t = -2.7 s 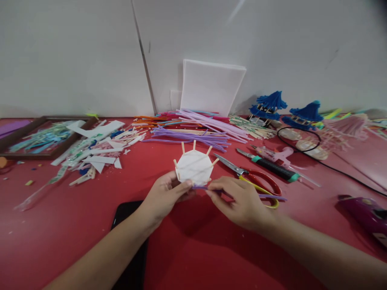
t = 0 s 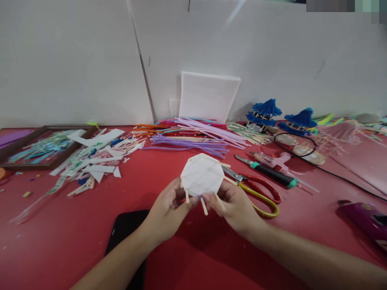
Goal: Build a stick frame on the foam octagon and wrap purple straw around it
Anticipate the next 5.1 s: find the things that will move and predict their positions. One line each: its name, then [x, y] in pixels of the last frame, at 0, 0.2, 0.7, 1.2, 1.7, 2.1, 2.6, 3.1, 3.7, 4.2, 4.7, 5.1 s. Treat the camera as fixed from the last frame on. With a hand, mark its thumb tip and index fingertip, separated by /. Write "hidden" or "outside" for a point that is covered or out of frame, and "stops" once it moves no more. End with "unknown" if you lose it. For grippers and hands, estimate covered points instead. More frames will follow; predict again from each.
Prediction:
white foam octagon with wooden sticks: [202, 175] [204, 183] [203, 179] [208, 178] [214, 182] [213, 186] [211, 178] [204, 182] [207, 182] [209, 187] [207, 184] [209, 182]
long purple straw: [200, 197] [201, 204] [203, 201] [204, 201] [208, 195] [207, 197] [264, 218] [207, 206] [204, 206] [201, 212] [202, 209] [205, 206]
left hand: [202, 200]/[202, 180] [203, 205]/[207, 194] [203, 205]/[203, 190] [204, 202]/[201, 193] [201, 197]/[197, 188] [198, 195]/[197, 194] [203, 204]/[195, 193] [205, 208]/[199, 189] [204, 204]/[201, 188] [202, 209]/[202, 198] [202, 206]/[204, 193] [205, 203]/[208, 189]
right hand: [202, 196]/[202, 194] [205, 205]/[203, 202] [203, 199]/[204, 207] [206, 198]/[205, 202] [208, 199]/[210, 198] [207, 203]/[215, 206] [207, 199]/[207, 206] [206, 203]/[210, 211] [206, 199]/[212, 210] [205, 211]/[200, 214] [205, 206]/[204, 209] [206, 204]/[205, 209]

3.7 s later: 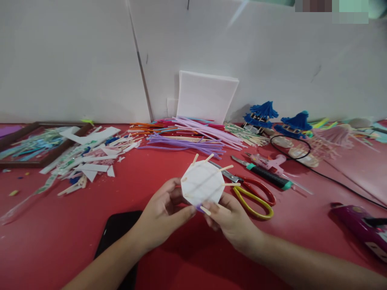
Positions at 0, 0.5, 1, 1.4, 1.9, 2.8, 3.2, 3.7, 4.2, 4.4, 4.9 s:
white foam octagon with wooden sticks: [203, 184] [204, 189] [202, 185] [204, 183] [200, 196] [199, 178] [199, 180] [194, 180] stops
long purple straw: [199, 208] [196, 214] [197, 210] [199, 208] [199, 206] [199, 202] [199, 203] [197, 197] [206, 200] [210, 202] [220, 205]
left hand: [198, 206]/[196, 190] [196, 211]/[196, 200] [197, 208]/[199, 194] [200, 205]/[203, 190] [203, 225]/[210, 204] [200, 207]/[199, 187] [202, 207]/[200, 185] [195, 197]/[192, 184] [195, 203]/[193, 192] [197, 206]/[195, 187] [199, 208]/[196, 192]
right hand: [200, 201]/[206, 212] [200, 213]/[194, 216] [199, 208]/[198, 210] [200, 206]/[200, 211] [198, 223]/[189, 224] [203, 198]/[198, 196] [200, 199]/[198, 195] [202, 201]/[198, 194] [200, 204]/[199, 205] [203, 203]/[198, 205] [204, 203]/[196, 205]

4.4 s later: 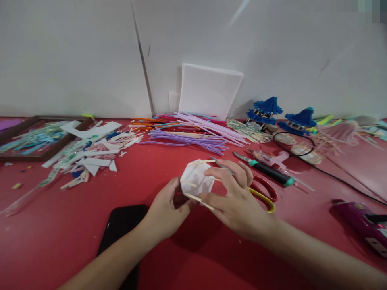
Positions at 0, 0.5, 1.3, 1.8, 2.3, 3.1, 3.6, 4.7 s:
white foam octagon with wooden sticks: [197, 178] [198, 177] [200, 177] [201, 178] [186, 167] [183, 163] [182, 164] [179, 162]
long purple straw: [213, 196] [223, 200] [296, 228] [242, 207] [223, 184] [191, 233] [194, 230] [205, 227]
pink hot glue gun: [273, 159] [273, 159] [273, 159] [273, 159] [273, 159] [273, 159] [272, 162] [264, 192]
left hand: [199, 201]/[198, 182] [201, 202]/[198, 187] [205, 200]/[200, 188] [203, 197]/[204, 194] [190, 187]/[187, 183] [183, 182]/[181, 181] [180, 181]/[180, 179] [181, 178]/[179, 178]
right hand: [205, 198]/[200, 199] [207, 198]/[199, 199] [212, 196]/[202, 200] [208, 196]/[202, 189] [208, 189]/[206, 180] [219, 195]/[215, 195] [285, 155]/[272, 153] [250, 188]/[246, 182]

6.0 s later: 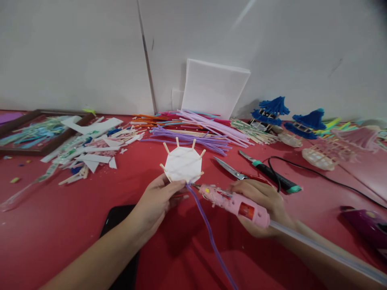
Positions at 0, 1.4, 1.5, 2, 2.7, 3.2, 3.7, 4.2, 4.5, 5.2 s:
white foam octagon with wooden sticks: [183, 165] [182, 165] [181, 164] [184, 165] [194, 172] [195, 169] [194, 172] [198, 179] [199, 176] [201, 169]
long purple straw: [210, 235] [208, 232] [209, 232] [235, 217] [231, 186] [232, 188] [232, 188] [255, 227] [250, 233] [235, 238]
pink hot glue gun: [236, 206] [247, 178] [249, 180] [255, 182] stops
left hand: [186, 181]/[184, 177] [181, 181]/[180, 178] [181, 181]/[180, 178] [186, 181]/[182, 179] [195, 189]/[193, 178] [195, 188]/[192, 181] [196, 193]/[198, 179] [198, 199]/[204, 176] [196, 193]/[199, 179] [201, 193]/[202, 181]
right hand: [239, 207]/[231, 198] [266, 180]/[244, 171] [269, 179]/[246, 167] [204, 201]/[200, 199] [215, 189]/[216, 192] [217, 188]/[207, 186] [217, 189]/[215, 178] [211, 200]/[213, 202] [211, 196]/[221, 199] [206, 190]/[210, 196]

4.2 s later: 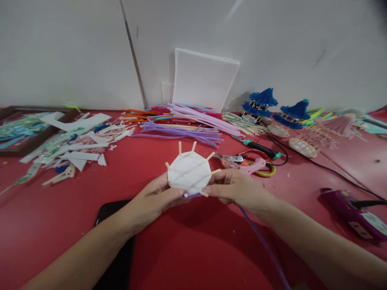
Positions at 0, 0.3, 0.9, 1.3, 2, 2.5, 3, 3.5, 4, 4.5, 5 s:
white foam octagon with wooden sticks: [189, 172] [190, 169] [192, 161] [191, 164] [180, 163] [174, 156] [179, 159] [190, 167] [186, 165] stops
long purple straw: [243, 213] [238, 218] [225, 224] [225, 226] [226, 219] [229, 221] [215, 232] [230, 230] [226, 227] [232, 224] [230, 226]
left hand: [189, 191]/[195, 169] [186, 185]/[190, 171] [192, 184]/[194, 173] [193, 187]/[194, 171] [188, 182]/[186, 178] [179, 177]/[180, 165] [179, 184]/[180, 172] [189, 191]/[189, 181] [190, 188]/[186, 172] [190, 189]/[188, 172] [192, 193]/[192, 171]
right hand: [202, 191]/[204, 193] [202, 187]/[212, 189] [196, 182]/[201, 187] [195, 184]/[198, 189] [196, 185]/[198, 188] [205, 194]/[195, 191] [188, 205]/[189, 212] [185, 200]/[197, 209] [188, 198]/[203, 206] [191, 192]/[198, 202] [194, 191]/[211, 196]

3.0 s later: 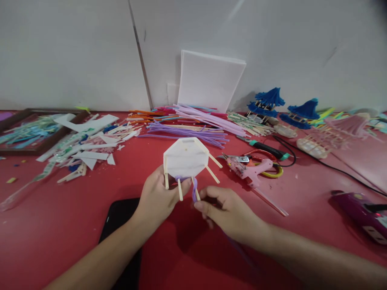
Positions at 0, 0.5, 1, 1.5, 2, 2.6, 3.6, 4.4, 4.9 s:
white foam octagon with wooden sticks: [186, 158] [197, 166] [193, 164] [194, 165] [192, 166] [192, 169] [199, 166] [193, 166] [195, 172]
long purple straw: [223, 230] [238, 228] [234, 226] [240, 223] [238, 225] [231, 195] [223, 197] [219, 185] [208, 187]
left hand: [186, 183]/[187, 171] [196, 189]/[195, 180] [197, 187]/[192, 171] [197, 188]/[195, 171] [199, 192]/[198, 170] [201, 190]/[201, 178] [202, 189]/[203, 178] [198, 185]/[200, 176] [200, 190]/[201, 182]
right hand: [196, 203]/[196, 210] [193, 198]/[204, 208] [195, 196]/[210, 205] [198, 191]/[205, 201] [201, 189]/[218, 195] [206, 189]/[200, 185] [209, 188]/[201, 188] [216, 185]/[209, 186] [216, 182]/[209, 182]

